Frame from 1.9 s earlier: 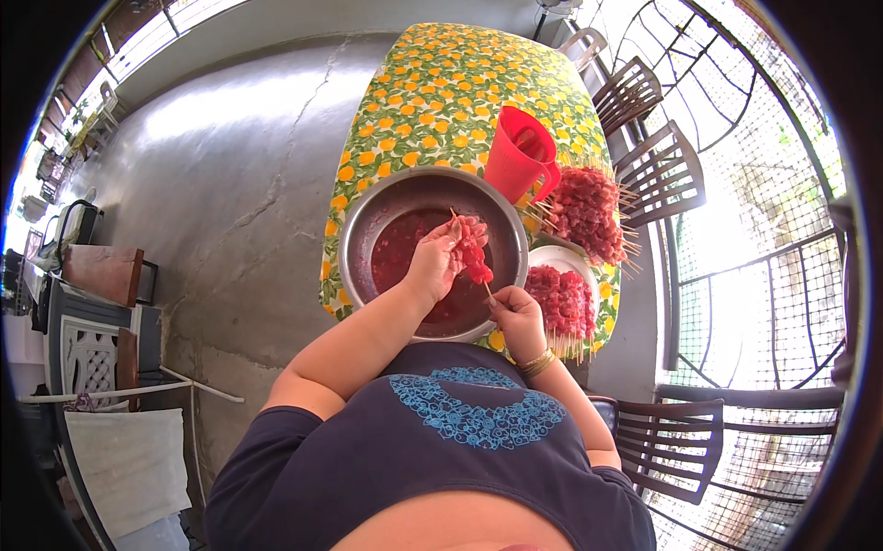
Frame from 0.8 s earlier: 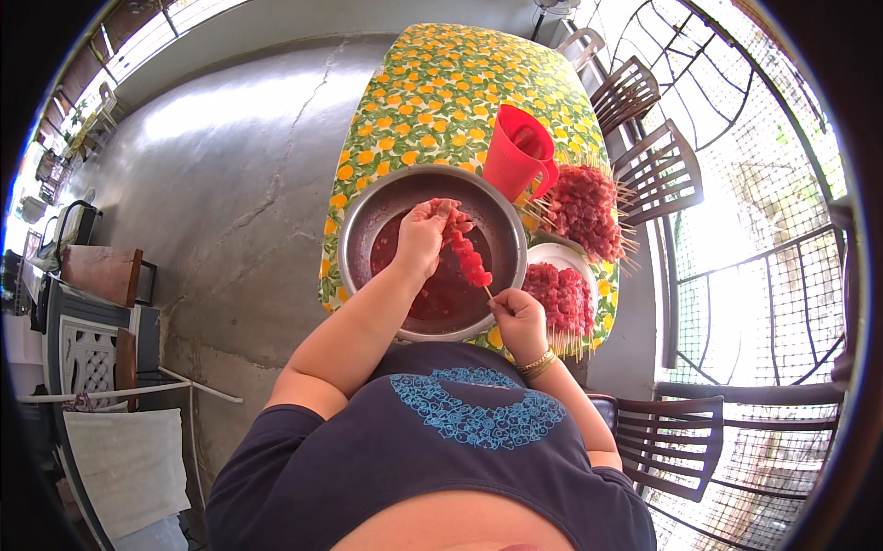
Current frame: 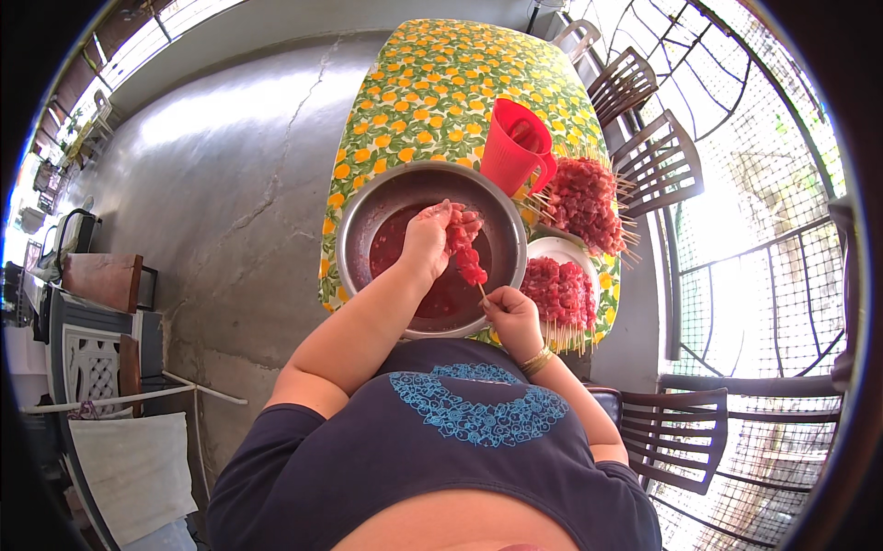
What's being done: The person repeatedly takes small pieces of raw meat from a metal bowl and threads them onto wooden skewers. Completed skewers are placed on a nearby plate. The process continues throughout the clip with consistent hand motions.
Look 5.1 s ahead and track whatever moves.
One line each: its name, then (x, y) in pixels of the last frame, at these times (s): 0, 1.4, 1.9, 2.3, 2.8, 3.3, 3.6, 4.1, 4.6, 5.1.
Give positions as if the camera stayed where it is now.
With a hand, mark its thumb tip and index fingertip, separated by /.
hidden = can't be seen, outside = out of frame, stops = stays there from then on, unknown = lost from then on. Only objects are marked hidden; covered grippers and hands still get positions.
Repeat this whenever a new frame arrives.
wooden skewer with raw meat: (466, 255) (466, 247) (468, 242) (462, 246) (459, 253) (464, 252) (471, 248) (499, 249) (499, 254) (466, 249)
left hand: (446, 202)/(458, 208) (467, 221)/(472, 214) (474, 236)/(477, 223) (451, 205)/(456, 201) (448, 213)/(458, 220) (453, 210)/(463, 218) (466, 216)/(472, 217) (452, 222)/(446, 204) (424, 302)/(436, 300) (423, 229)/(431, 232)
right hand: (483, 302)/(484, 303) (480, 290)/(476, 294) (480, 284)/(478, 286) (478, 286)/(477, 288) (473, 294)/(476, 298) (477, 291)/(478, 296) (483, 287)/(484, 291) (508, 290)/(508, 294) (507, 293)/(506, 297) (475, 291)/(474, 297)

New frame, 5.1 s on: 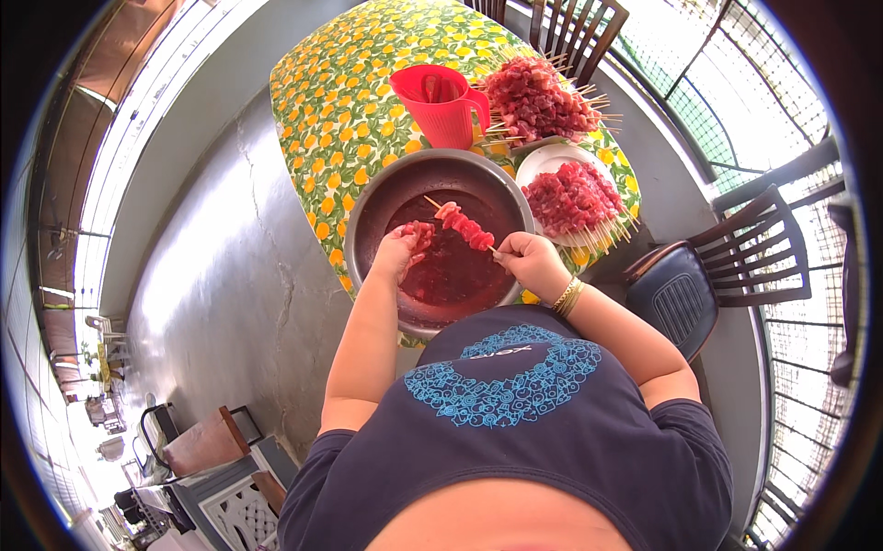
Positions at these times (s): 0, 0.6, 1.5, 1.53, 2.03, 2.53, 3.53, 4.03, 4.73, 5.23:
wooden skewer with raw meat: (464, 226) (459, 250) (462, 247) (462, 247) (458, 247) (462, 242) (460, 241) (465, 243) (491, 239) (488, 235)
piece of raw meat: (418, 234) (413, 214) (419, 208) (419, 208) (423, 219) (424, 214) (438, 214) (446, 219) (473, 216) (468, 213)
left hand: (420, 230)/(428, 226) (411, 206)/(425, 204) (417, 203)/(429, 204) (417, 203)/(430, 204) (424, 206)/(435, 215) (407, 196)/(418, 189) (423, 198)/(436, 199) (436, 199)/(452, 206) (470, 211)/(467, 197) (458, 265)/(458, 264)
right hand: (497, 256)/(500, 260) (494, 281)/(498, 284) stops

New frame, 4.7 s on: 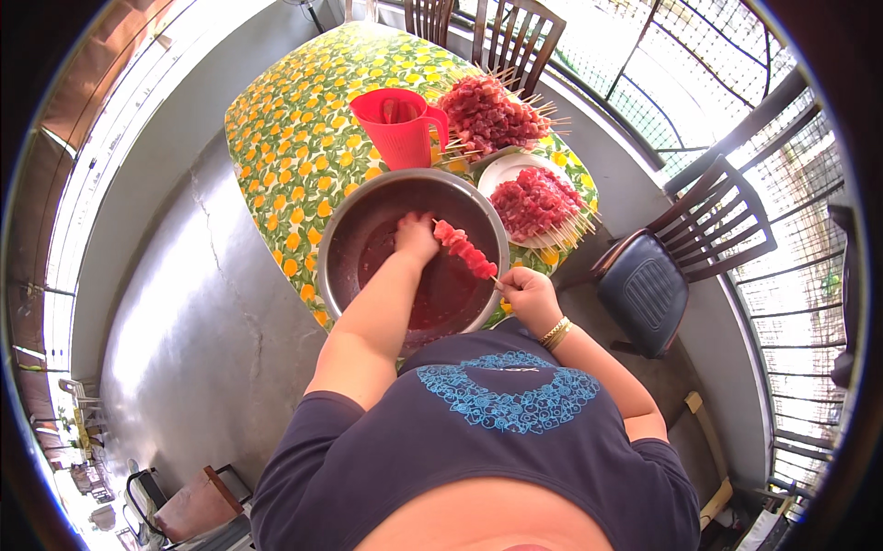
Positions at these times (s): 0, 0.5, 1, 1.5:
wooden skewer with raw meat: (464, 251) (461, 246) (441, 259) (445, 261)
piece of raw meat: (443, 230) (438, 227) (415, 245) (419, 243)
piece of raw meat: hidden (429, 281) (392, 243) (395, 233)
left hand: (435, 231)/(430, 218) (431, 286)/(431, 284) (384, 230)/(394, 231) (392, 220)/(400, 222)
right hand: (498, 285)/(500, 287) (494, 280)/(496, 284) (479, 284)/(483, 287) (482, 289)/(487, 289)

